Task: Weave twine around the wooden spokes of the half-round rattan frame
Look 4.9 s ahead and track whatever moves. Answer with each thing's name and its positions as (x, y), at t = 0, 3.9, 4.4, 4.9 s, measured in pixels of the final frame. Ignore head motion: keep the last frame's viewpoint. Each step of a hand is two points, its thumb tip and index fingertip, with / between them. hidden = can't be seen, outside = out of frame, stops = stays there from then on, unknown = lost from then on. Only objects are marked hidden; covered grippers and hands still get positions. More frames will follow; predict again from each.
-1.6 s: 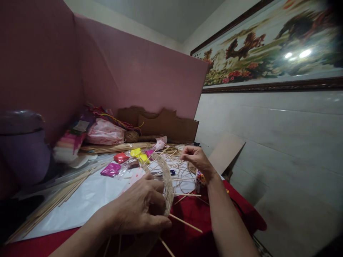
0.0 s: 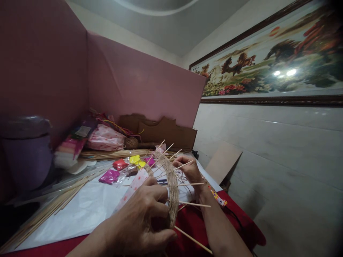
half-round rattan frame with wooden spokes: (169, 198) hidden (166, 200) (166, 186)
thin twine strand: (180, 175) (188, 189) hidden hidden
right hand: (172, 163)/(174, 166) (188, 164)/(182, 179) (165, 170)/(161, 169) (167, 170)/(159, 166)

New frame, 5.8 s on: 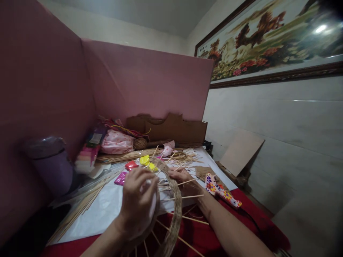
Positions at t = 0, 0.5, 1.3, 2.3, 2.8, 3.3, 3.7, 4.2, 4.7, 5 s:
half-round rattan frame with wooden spokes: (163, 208) (161, 214) (160, 218) (161, 222) (159, 228) (158, 229) (159, 229) (161, 225) (161, 217) (161, 215)
left hand: (157, 178)/(156, 177) (157, 175)/(153, 175) (151, 173)/(151, 169) (146, 173)/(146, 167) (147, 172)/(148, 168) (146, 170)/(148, 167) (148, 170)/(150, 167) (154, 174)/(151, 167) (155, 177)/(156, 173) (152, 177)/(155, 175)
right hand: (168, 173)/(168, 179) (168, 176)/(167, 181) (167, 180)/(168, 185) stops

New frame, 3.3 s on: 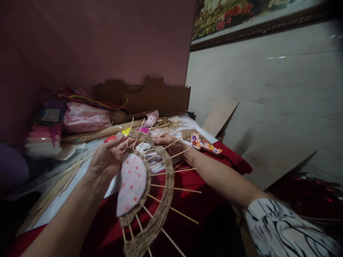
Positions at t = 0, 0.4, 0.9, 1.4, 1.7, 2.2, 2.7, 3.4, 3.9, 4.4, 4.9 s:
half-round rattan frame with wooden spokes: (148, 188) (149, 188) (150, 184) (150, 178) (149, 176) stops
thin twine strand: hidden hidden hidden hidden hidden hidden (155, 142) (151, 136) (152, 135) (155, 135) (156, 134)
left hand: (126, 140)/(128, 136) (127, 139)/(130, 136) (136, 141)/(130, 135) (137, 144)/(137, 140) (134, 144)/(137, 142) (136, 149)/(138, 142) (136, 148)/(131, 135) (140, 149)/(138, 140) (138, 148)/(133, 132) (139, 150)/(137, 128) (139, 150)/(137, 126)
right hand: (154, 143)/(150, 144) (153, 143)/(148, 143) (153, 143)/(148, 143) (152, 143)/(150, 145) (151, 143)/(150, 145) (149, 143)/(141, 147) (157, 141)/(146, 138) (156, 135)/(153, 136) (157, 135)/(154, 135) (160, 134)/(157, 134) (161, 132)/(162, 134)

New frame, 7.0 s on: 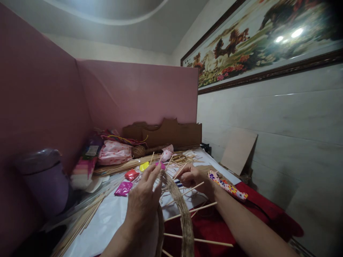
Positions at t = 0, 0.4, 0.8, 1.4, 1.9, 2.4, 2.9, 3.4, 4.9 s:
half-round rattan frame with wooden spokes: (168, 216) (167, 216) (166, 216) (162, 216) (158, 216) (158, 214) (161, 214) (162, 212) (165, 219)
thin twine strand: (174, 179) (173, 178) (173, 179) (180, 172) (176, 183) (175, 181) (173, 182) (171, 182) (170, 180)
left hand: (158, 182)/(162, 165) (156, 182)/(164, 169) (154, 181)/(161, 170) (150, 181)/(157, 170) (145, 181)/(151, 168) (145, 178)/(151, 167) (147, 177)/(151, 164) (147, 177)/(151, 165) (164, 188)/(168, 172)
right hand: (181, 179)/(174, 178) (180, 177)/(175, 177) (179, 179)/(175, 179) (184, 169)/(183, 171) (178, 180)/(175, 181) (179, 179)/(176, 180) unknown

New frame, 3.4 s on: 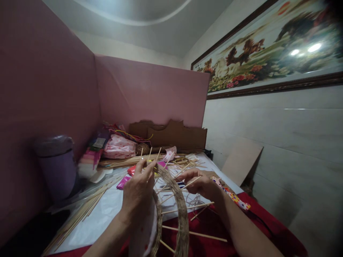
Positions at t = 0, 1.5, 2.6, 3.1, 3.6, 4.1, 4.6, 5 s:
half-round rattan frame with wooden spokes: (163, 210) (166, 217) (165, 214) (165, 213) (165, 213) (166, 216) stops
thin twine strand: (175, 181) (174, 180) (181, 192) stops
left hand: (151, 173)/(156, 162) (168, 186)/(172, 172) (164, 183)/(171, 181) (162, 183)/(170, 175) (163, 183)/(170, 178) (160, 187)/(170, 177) (161, 189)/(171, 182) (161, 189)/(171, 184)
right hand: (189, 187)/(176, 182) (184, 185)/(173, 182) (183, 185)/(171, 181) (182, 186)/(173, 182) (183, 188)/(173, 184) (181, 184)/(175, 181) stops

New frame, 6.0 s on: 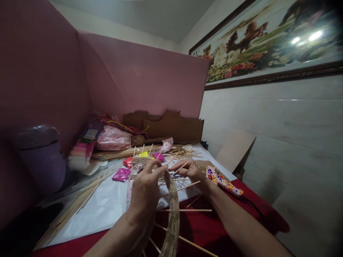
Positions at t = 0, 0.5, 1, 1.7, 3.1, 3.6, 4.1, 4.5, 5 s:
half-round rattan frame with wooden spokes: (161, 203) (155, 206) (153, 206) (151, 207) (156, 202) (162, 207) (159, 207) (157, 205) (156, 204)
thin twine strand: (177, 181) (179, 178) (181, 173) (175, 180) (172, 182) (174, 182) (173, 181) (174, 182) (181, 179)
left hand: (156, 174)/(168, 166) (149, 171)/(161, 163) (148, 173)/(159, 166) (146, 175)/(157, 166) (144, 169)/(153, 162) (157, 180)/(165, 169) (156, 179)/(163, 169) (157, 175)/(164, 166) (153, 173)/(160, 165)
right hand: (178, 172)/(170, 170) (182, 170)/(177, 170) (181, 165)/(182, 169) (174, 178)/(175, 180) (172, 179)/(165, 175) (173, 177)/(167, 175) (173, 177)/(165, 174) (172, 176)/(165, 171) (183, 173)/(181, 175)

